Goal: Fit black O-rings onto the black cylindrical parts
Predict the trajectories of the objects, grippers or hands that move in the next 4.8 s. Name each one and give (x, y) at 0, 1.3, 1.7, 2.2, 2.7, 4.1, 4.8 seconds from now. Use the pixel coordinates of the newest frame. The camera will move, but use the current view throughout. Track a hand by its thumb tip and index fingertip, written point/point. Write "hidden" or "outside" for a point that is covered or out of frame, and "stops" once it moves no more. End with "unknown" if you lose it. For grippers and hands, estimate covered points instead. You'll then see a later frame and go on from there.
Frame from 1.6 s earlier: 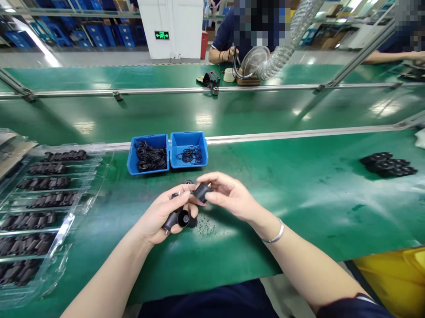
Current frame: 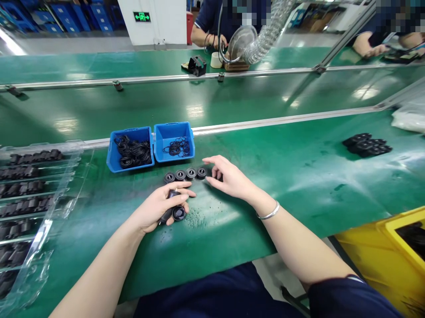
black cylindrical part: (169, 178) (169, 178) (169, 178) (169, 178) (169, 178) hidden (160, 179)
black cylindrical part: (174, 196) (221, 156) (219, 162) (212, 172) (207, 172) hidden (205, 173)
black cylindrical part: (179, 213) (188, 209) (190, 210) (184, 201) (198, 203) hidden (212, 184)
black cylindrical part: (165, 216) (170, 236) (169, 235) (169, 225) (176, 228) (205, 177) (195, 187)
left hand: (190, 195)/(192, 184) (196, 210)/(199, 206) (201, 211)/(201, 208) (186, 187)/(196, 195) (196, 195)/(204, 199) (177, 188)/(181, 174) (165, 179)/(164, 166)
right hand: (209, 177)/(203, 162) (223, 156)/(222, 147) (224, 157)/(212, 155) (210, 179)/(202, 165) (190, 214)/(183, 197) (201, 187)/(201, 176) (197, 200)/(191, 167)

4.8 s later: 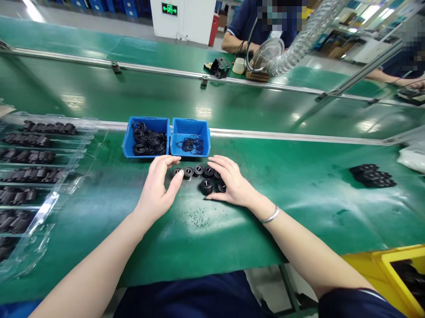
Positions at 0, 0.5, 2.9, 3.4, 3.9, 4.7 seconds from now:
black cylindrical part: (177, 173) (190, 176) (172, 180) stops
black cylindrical part: (188, 173) (198, 171) (183, 181) stops
black cylindrical part: (198, 170) (208, 175) (194, 181) stops
black cylindrical part: (222, 186) (219, 187) (197, 199) stops
black cylindrical part: (207, 186) (207, 189) (185, 198) stops
black cylindrical part: hidden hidden hidden hidden (35, 297) (189, 199)
black cylindrical part: hidden hidden hidden hidden outside (149, 222)
black cylindrical part: hidden hidden hidden outside outside (139, 261)
left hand: (182, 174)/(182, 160) (201, 192)/(199, 166) unknown
right hand: (206, 200)/(207, 166) (203, 203)/(203, 168) (234, 164)/(223, 167) unknown

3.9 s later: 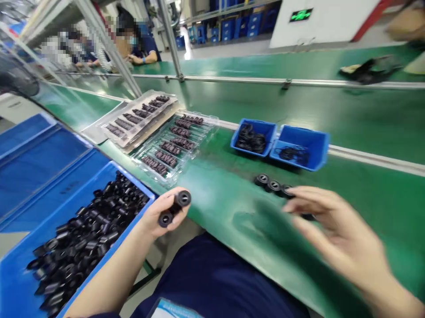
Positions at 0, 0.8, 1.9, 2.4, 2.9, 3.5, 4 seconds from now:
black cylindrical part: (262, 180) (262, 180) (262, 180) (262, 180) (262, 180) (264, 190) (266, 199)
black cylindrical part: (274, 186) (274, 186) (274, 186) (274, 186) (274, 186) (276, 190) (277, 203)
black cylindrical part: (287, 191) (287, 191) (287, 191) (287, 191) (287, 191) (290, 194) (292, 210)
black cylindrical part: (305, 196) (305, 196) (305, 196) (305, 196) (305, 196) (305, 201) (310, 216)
black cylindrical part: (320, 204) (320, 204) (320, 204) (320, 204) (320, 204) (323, 215) (327, 225)
black cylindrical part: (295, 207) (295, 207) (295, 207) (295, 207) (295, 207) (293, 209) (295, 222)
black cylindrical part: (280, 199) (280, 199) (280, 199) (280, 199) (280, 199) (279, 200) (280, 214)
black cylindrical part: (183, 199) (292, 200) (311, 209) (311, 209) (313, 210) (311, 213) (312, 228)
black cylindrical part: (175, 208) (243, 199) hidden (330, 217) (328, 216) (323, 220) (331, 239)
black cylindrical part: (165, 218) (231, 220) (246, 196) (246, 181) (253, 194) (263, 196) (260, 208)
left hand: (174, 196)/(184, 196) (245, 188)/(258, 203) (252, 175)/(255, 180) (258, 187)/(258, 179) (256, 200)/(261, 187) (277, 212)/(290, 180) (276, 228)/(287, 192)

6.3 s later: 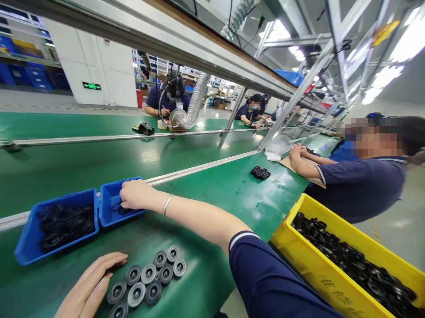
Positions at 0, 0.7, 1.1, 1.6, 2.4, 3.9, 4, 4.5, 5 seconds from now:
black cylindrical part: (173, 254) (173, 254) (173, 254) (173, 254) (173, 254) (175, 241) (181, 232) (178, 218) (178, 218)
black cylindrical part: (179, 267) (179, 267) (179, 267) (179, 267) (179, 267) (182, 251) (189, 242) (197, 228) (197, 228)
black cylindrical part: (118, 312) (118, 312) (118, 312) (118, 312) (118, 312) (129, 277) (142, 265) hidden hidden
bunch of black O-rings: (124, 208) (108, 213) (109, 232) (108, 236) (99, 240) (100, 248) (101, 248) (93, 251) (66, 303)
left hand: (112, 271)/(126, 256) (100, 245)/(94, 229) (111, 233)/(108, 221) (105, 236)/(108, 229) (105, 242)/(106, 229) (106, 243)/(105, 242) (106, 243)/(105, 241) (97, 246)/(96, 242) (72, 296)/(78, 284)
right hand: (124, 201)/(128, 200) (104, 210)/(123, 210) (103, 232)/(120, 229) (102, 233)/(118, 232) (101, 242)/(108, 245) (126, 284)/(124, 273) (140, 268)/(137, 258) (116, 294)/(105, 275) (82, 296)/(84, 292)

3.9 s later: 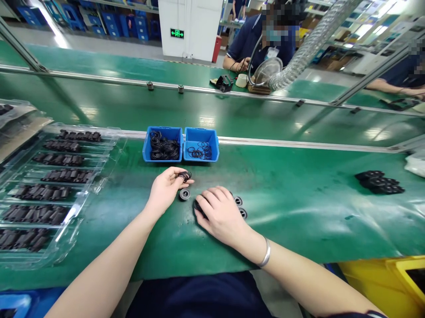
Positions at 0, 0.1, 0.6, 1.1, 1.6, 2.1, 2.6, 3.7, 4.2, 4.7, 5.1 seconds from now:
black cylindrical part: (184, 194) (184, 194) (184, 194) (184, 194) (181, 198) (178, 202) (175, 205) hidden (182, 214) stops
black cylindrical part: (238, 201) (245, 197) (244, 184) stops
black cylindrical part: (242, 213) (250, 209) (261, 202) stops
black cylindrical part: (198, 206) (207, 203) hidden hidden hidden hidden hidden hidden hidden hidden hidden
bunch of black O-rings: (184, 176) (184, 176) (180, 176) (168, 197) (167, 205) (171, 207) (151, 210) hidden hidden hidden hidden
left hand: (189, 174)/(186, 174) (189, 174)/(186, 173) (184, 173)/(182, 171) (171, 196)/(173, 191) (166, 205)/(175, 199) (164, 208)/(175, 200) (154, 207)/(157, 205) (173, 240)/(182, 234) (173, 241)/(182, 236) (173, 243)/(182, 238) (174, 245)/(183, 237)
right hand: (197, 209)/(196, 201) (207, 204)/(205, 196) (192, 211)/(187, 195) (177, 199)/(178, 198) (175, 211)/(180, 209) (178, 201)/(183, 204) (177, 200)/(184, 203) (172, 209)/(176, 210) (184, 208)/(176, 208) (183, 209)/(175, 207) (183, 202)/(176, 206)

